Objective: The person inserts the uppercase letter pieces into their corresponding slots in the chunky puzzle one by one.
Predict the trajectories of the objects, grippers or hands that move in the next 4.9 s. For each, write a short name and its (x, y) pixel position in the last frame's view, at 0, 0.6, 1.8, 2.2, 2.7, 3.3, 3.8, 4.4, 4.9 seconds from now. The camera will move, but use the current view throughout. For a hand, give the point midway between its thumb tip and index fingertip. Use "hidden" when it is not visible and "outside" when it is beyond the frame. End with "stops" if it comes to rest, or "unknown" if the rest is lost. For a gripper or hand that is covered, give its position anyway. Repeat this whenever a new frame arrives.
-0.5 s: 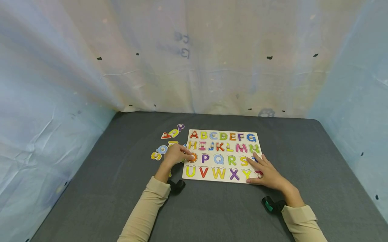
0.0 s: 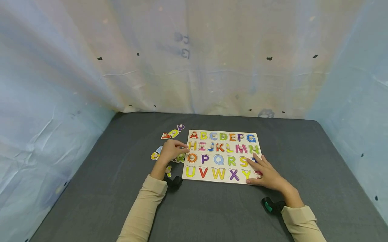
purple letter P piece: (181, 128) (181, 128) (181, 127) (182, 126) (187, 129) (195, 139) (203, 154) (205, 158) (205, 158)
left hand: (186, 150) (176, 130) (177, 127) (179, 125) (184, 128) (193, 139) (201, 153) (203, 158) (199, 154)

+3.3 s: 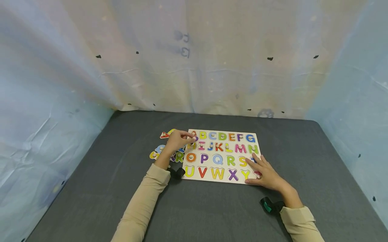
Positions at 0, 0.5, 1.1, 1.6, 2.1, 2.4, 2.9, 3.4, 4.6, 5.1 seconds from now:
purple letter P piece: (195, 139) (202, 153) (204, 158) stops
light blue letter Q piece: (159, 149) (159, 149) (159, 149) (159, 149) (161, 149) (162, 149) (162, 150) (161, 145) (195, 147) (211, 155)
left hand: (192, 139) (200, 153) (203, 158) (198, 154) (170, 146) (161, 149) (159, 148) (157, 144) (192, 146) (208, 153)

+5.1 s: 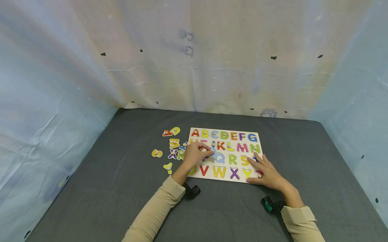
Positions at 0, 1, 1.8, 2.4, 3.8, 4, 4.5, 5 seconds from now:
light blue letter Q piece: (213, 154) (220, 158) stops
green letter R piece: (181, 155) (181, 155) (181, 155) (181, 155) (206, 156) (216, 157) (232, 160) (233, 160)
left hand: (210, 152) (217, 159) (190, 150) (179, 153) (205, 154) (213, 155) (228, 158) (230, 158)

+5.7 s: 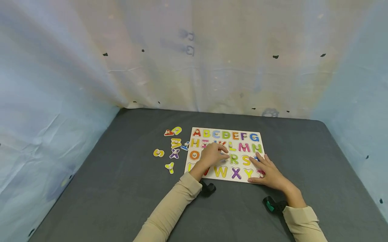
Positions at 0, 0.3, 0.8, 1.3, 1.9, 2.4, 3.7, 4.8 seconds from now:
yellow letter S piece: (158, 153) (158, 153) (158, 153) (158, 153) (159, 154) (160, 153) (199, 147) (246, 159)
left hand: (226, 156) (210, 153) (179, 150) (162, 151) (156, 153) (156, 154) (197, 150) (242, 157)

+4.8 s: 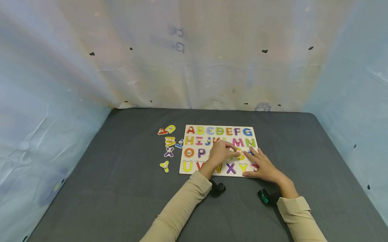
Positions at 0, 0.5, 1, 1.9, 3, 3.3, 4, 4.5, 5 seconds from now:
blue letter T piece: (179, 145) (179, 145) (179, 145) hidden (181, 143) (180, 144) (179, 146) (194, 145) (224, 150)
left hand: (236, 153) (240, 155) (236, 152) (189, 140) (178, 143) (176, 144) (175, 148) (190, 146) (222, 152)

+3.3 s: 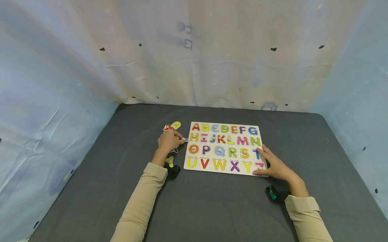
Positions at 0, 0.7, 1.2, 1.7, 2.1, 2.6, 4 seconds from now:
blue letter T piece: (185, 141) (183, 143) (198, 142) (229, 148) (249, 152) (257, 154) (256, 153)
left hand: (180, 141) (180, 144) (195, 143) (226, 150) (247, 154) (253, 153) (249, 148)

